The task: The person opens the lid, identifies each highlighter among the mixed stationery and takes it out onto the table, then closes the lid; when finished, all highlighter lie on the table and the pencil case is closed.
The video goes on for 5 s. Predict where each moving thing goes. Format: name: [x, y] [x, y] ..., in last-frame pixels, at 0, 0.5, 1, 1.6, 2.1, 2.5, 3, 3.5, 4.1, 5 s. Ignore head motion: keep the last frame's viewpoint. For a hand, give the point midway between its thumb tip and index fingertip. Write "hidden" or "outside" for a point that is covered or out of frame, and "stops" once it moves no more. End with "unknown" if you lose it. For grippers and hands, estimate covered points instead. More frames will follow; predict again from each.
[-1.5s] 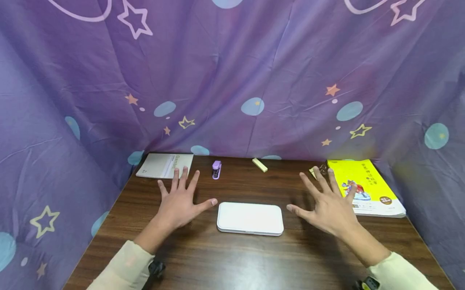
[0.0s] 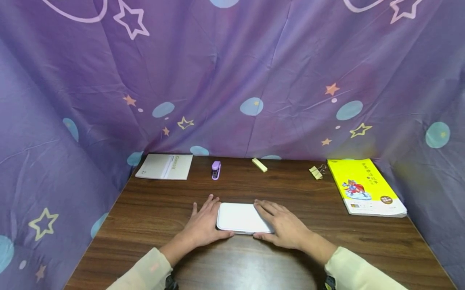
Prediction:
white pencil case: [248, 218] [248, 218] [248, 217] [249, 218] [249, 216] [250, 213] stops
right hand: [261, 216] [261, 216] [260, 215] [262, 208] [268, 189] [277, 189] [273, 205] [273, 206] [272, 207] [254, 210]

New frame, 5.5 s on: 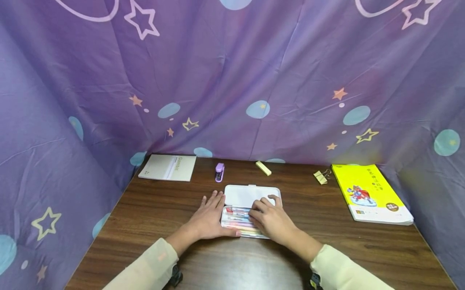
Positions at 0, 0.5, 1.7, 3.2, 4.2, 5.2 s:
light blue pen: [248, 217] [247, 215] [305, 206] [310, 211] stops
right hand: [256, 215] [256, 213] [308, 204] [308, 206] [261, 211] [250, 212]

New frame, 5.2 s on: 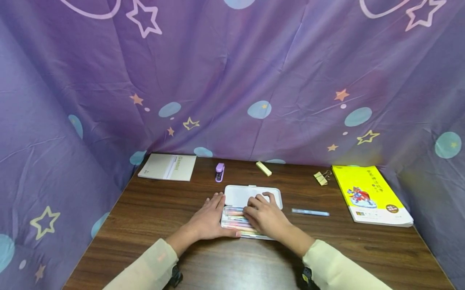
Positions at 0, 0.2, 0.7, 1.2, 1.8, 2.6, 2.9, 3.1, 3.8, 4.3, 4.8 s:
pale pink pen: [243, 213] [243, 213] [241, 213] [242, 212] [255, 208] [293, 208] [305, 212] [308, 213] stops
right hand: [251, 212] [248, 212] [246, 211] [248, 210] [261, 207] [298, 208] [310, 211] [313, 211] stops

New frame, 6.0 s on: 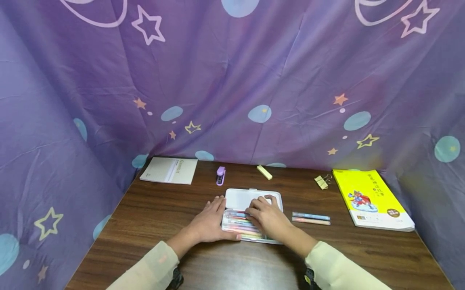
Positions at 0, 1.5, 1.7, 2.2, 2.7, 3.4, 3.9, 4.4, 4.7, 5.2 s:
blue patterned pen: [245, 214] [247, 213] [249, 213] [266, 212] [288, 213] [307, 220] [310, 223] stops
right hand: [252, 213] [254, 212] [258, 211] [272, 211] [290, 212] [310, 217] [313, 220] [313, 221] [314, 221] [308, 219]

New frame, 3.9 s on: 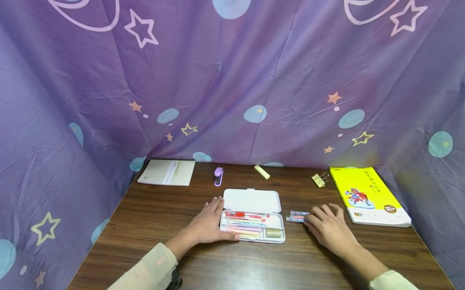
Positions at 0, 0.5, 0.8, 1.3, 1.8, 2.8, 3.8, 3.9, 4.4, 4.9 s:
right hand: [311, 219] [311, 219] [311, 219] [305, 217] [283, 215] [264, 221] [258, 223] [258, 223] [247, 221] [242, 220]

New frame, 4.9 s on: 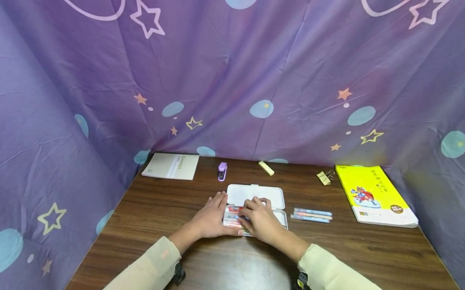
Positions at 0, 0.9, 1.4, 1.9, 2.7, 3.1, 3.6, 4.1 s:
gray-blue pen: [243, 213] [250, 211] [264, 210] [282, 209] [307, 215] [309, 221] stops
right hand: [245, 216] [256, 210] [268, 207] [286, 205] [310, 213] [311, 219] stops

